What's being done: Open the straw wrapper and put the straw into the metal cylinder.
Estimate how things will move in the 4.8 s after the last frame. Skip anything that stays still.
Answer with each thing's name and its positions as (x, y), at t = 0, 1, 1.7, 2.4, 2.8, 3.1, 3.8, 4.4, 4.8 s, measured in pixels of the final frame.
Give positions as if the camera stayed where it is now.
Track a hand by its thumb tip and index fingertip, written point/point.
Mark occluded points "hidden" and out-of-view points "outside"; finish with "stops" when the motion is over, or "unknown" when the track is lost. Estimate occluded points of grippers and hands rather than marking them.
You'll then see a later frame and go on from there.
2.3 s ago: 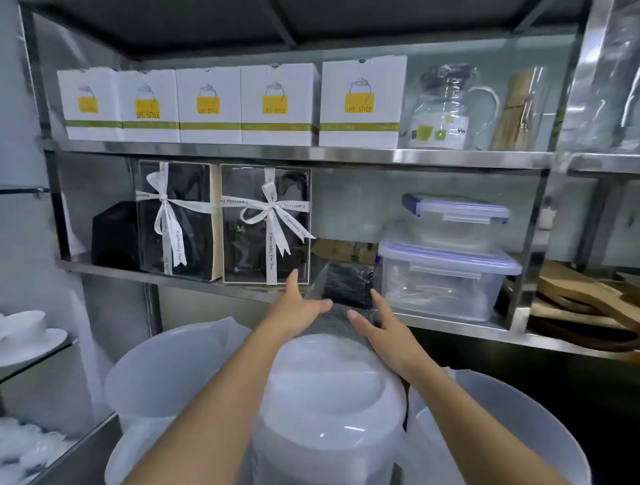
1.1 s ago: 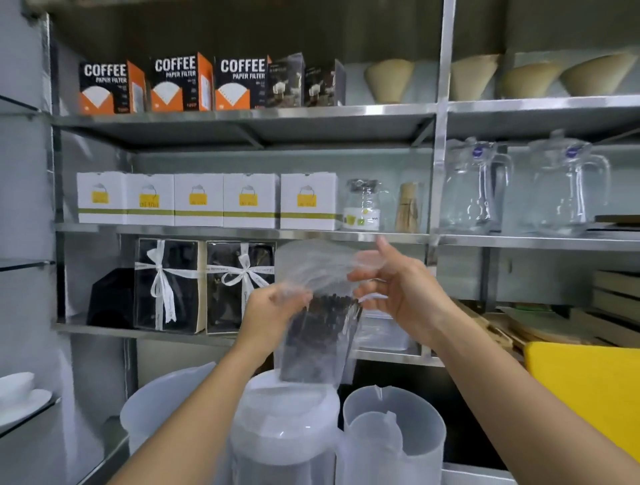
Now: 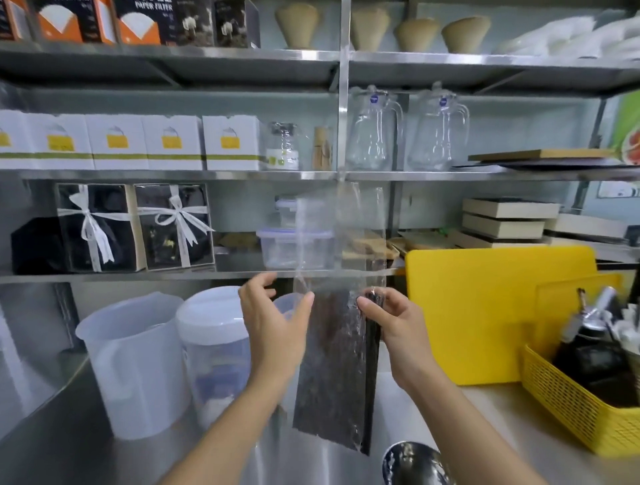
clear plastic straw bag: (338, 320) (404, 360) (392, 359) (358, 332) (363, 313) (379, 343) (381, 355) (385, 329) (383, 323)
bundle of black straws: (338, 368) (408, 405) (419, 417) (402, 387) (415, 382) (415, 416) (411, 398) (427, 389) (407, 377)
left hand: (310, 292)/(281, 272) (339, 340)/(347, 317) (373, 346)/(382, 362) (385, 283)/(383, 301) (414, 329)/(412, 277) (421, 343)/(499, 280) (402, 320)/(389, 328) (321, 290)/(299, 271) (303, 276)/(303, 274)
right hand: (355, 299)/(355, 296) (410, 338)/(422, 334) (436, 349)/(446, 341) (431, 340)/(413, 321) (445, 328)/(434, 310) (447, 345)/(440, 339) (447, 346)/(443, 338) (483, 339)/(483, 342) (478, 337)/(478, 334)

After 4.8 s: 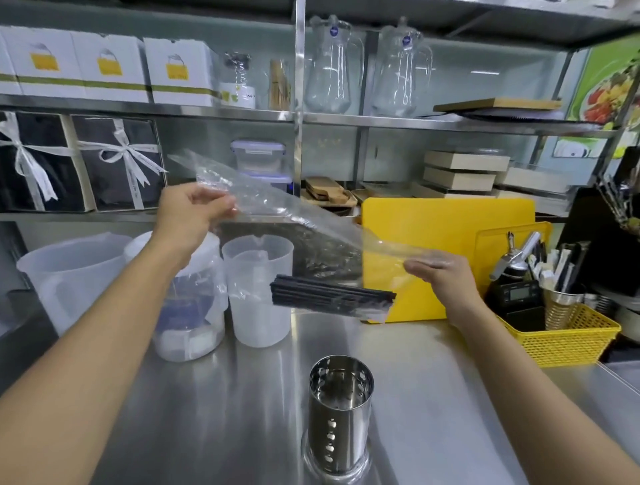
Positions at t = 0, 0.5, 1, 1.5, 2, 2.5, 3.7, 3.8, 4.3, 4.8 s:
clear plastic straw bag: (315, 250) (357, 265) (418, 297) (454, 318) (459, 320) (465, 336) (453, 325) (447, 323) (387, 301) (337, 287)
bundle of black straws: (333, 297) (387, 309) (452, 341) (486, 363) (471, 366) (449, 373) (427, 369) (423, 366) (388, 340) (366, 336)
left hand: (238, 203)/(236, 200) (273, 233)/(272, 234) (321, 269)/(320, 267) (343, 297)/(341, 294) (383, 292)/(334, 205) (465, 260)/(455, 262) (419, 248)/(413, 256) (407, 246)/(403, 255) (313, 250)/(315, 255) (275, 249)/(276, 252)
right hand: (402, 265)/(403, 262) (453, 256)/(454, 263) (528, 277)/(531, 288) (574, 297)/(581, 309) (558, 299)/(571, 312) (557, 305)/(567, 314) (570, 396)/(549, 372) (566, 387)/(547, 363) (494, 290)/(492, 283) (459, 229)/(447, 234)

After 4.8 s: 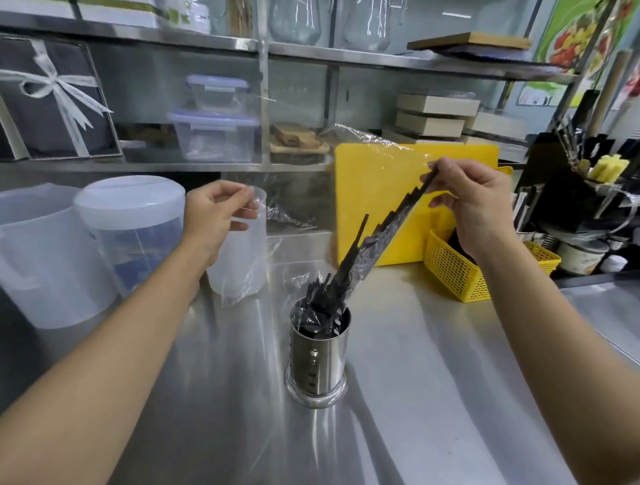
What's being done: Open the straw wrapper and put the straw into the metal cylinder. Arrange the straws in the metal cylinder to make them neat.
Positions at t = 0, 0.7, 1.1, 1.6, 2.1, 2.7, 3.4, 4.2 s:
clear plastic straw bag: (325, 210) (309, 202) (307, 186) (350, 93) (432, 229) (465, 340) (446, 350) (446, 350)
bundle of black straws: (345, 275) (330, 315) (330, 315) (330, 315) (330, 315) (330, 315) (330, 315) (336, 307)
left hand: (251, 188)/(252, 191) (246, 195)/(248, 195) (239, 182)/(241, 182) (268, 139)/(268, 143) (370, 223)/(360, 216) (384, 290)/(379, 286) (330, 251)/(327, 250) (355, 322)/(331, 279)
right hand: (440, 157)/(428, 165) (423, 149)/(413, 155) (397, 182)/(395, 179) (431, 136)/(432, 137) (480, 205)/(481, 209) (477, 308)/(476, 310) (384, 277)/(382, 275) (339, 319)/(334, 293)

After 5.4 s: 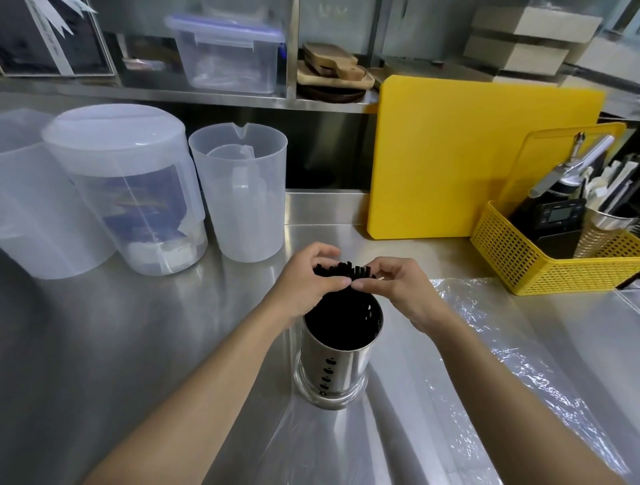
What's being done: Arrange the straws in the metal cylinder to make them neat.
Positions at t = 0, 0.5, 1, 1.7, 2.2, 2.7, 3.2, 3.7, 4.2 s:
left hand: (350, 276)/(345, 250) (363, 271)/(365, 259) (360, 272)/(364, 267) (349, 276)/(342, 251) (349, 276)/(347, 260) (344, 279)/(331, 245) (335, 265)/(334, 254) (334, 285)/(343, 268) (344, 273)/(342, 266)
right hand: (350, 284)/(359, 286) (354, 283)/(363, 282) (358, 286)/(362, 280) (346, 283)/(348, 271) (348, 276)/(346, 267) (335, 270)/(325, 268) (341, 273)/(337, 273) (348, 274)/(344, 276) (348, 276)/(345, 275)

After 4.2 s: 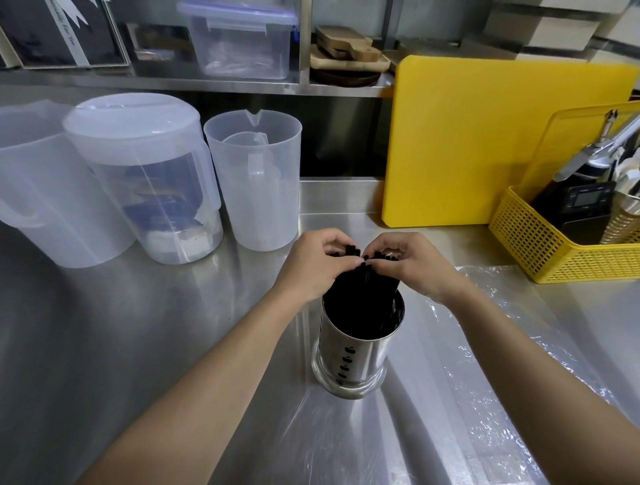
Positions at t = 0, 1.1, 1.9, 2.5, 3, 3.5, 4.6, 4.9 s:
small bunch of black straws: hidden (365, 236) (361, 206) (364, 193) (336, 174) (460, 201) hidden hidden
left hand: (362, 260)/(360, 252) (373, 224)/(364, 206) (366, 179)/(355, 157) (377, 158)/(393, 168) (288, 158)/(301, 147) (289, 193)/(296, 198) (353, 267)/(352, 252) (351, 265)/(354, 260)
right hand: (365, 262)/(363, 261) (364, 214)/(370, 211) (349, 217)/(340, 213) (351, 197)/(338, 190) (410, 230)/(396, 174) (486, 135)/(467, 175) (355, 238)/(349, 233) (349, 253)/(344, 241)

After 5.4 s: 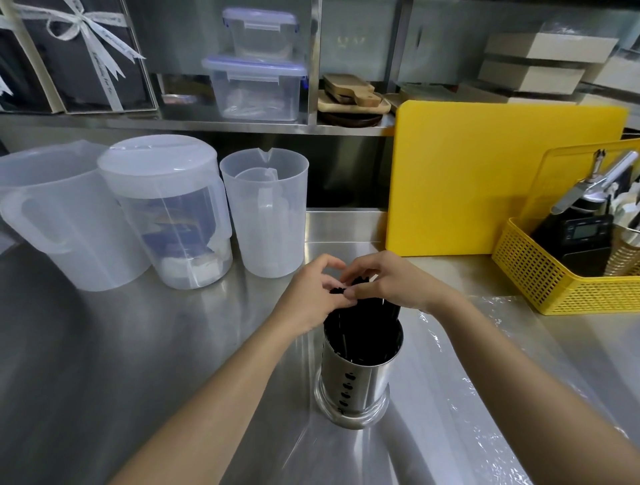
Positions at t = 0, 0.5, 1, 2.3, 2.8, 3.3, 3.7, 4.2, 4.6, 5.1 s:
small bunch of black straws: hidden hidden hidden hidden hidden (355, 274) (351, 252) (343, 244) (414, 247) hidden
left hand: (359, 299)/(349, 267) (347, 305)/(339, 269) (343, 302)/(336, 274) (352, 290)/(337, 259) (352, 292)/(339, 248) (365, 269)/(370, 258) (363, 232)/(372, 225) (301, 227)/(306, 228) (318, 248)/(316, 248) (345, 289)/(345, 283)
right hand: (343, 287)/(336, 281) (344, 296)/(340, 293) (343, 288)/(342, 292) (345, 283)/(338, 273) (338, 285)/(333, 287) (349, 250)/(344, 252) (363, 213)/(357, 202) (366, 285)/(357, 234) (418, 212)/(407, 236) (361, 300)/(380, 286)

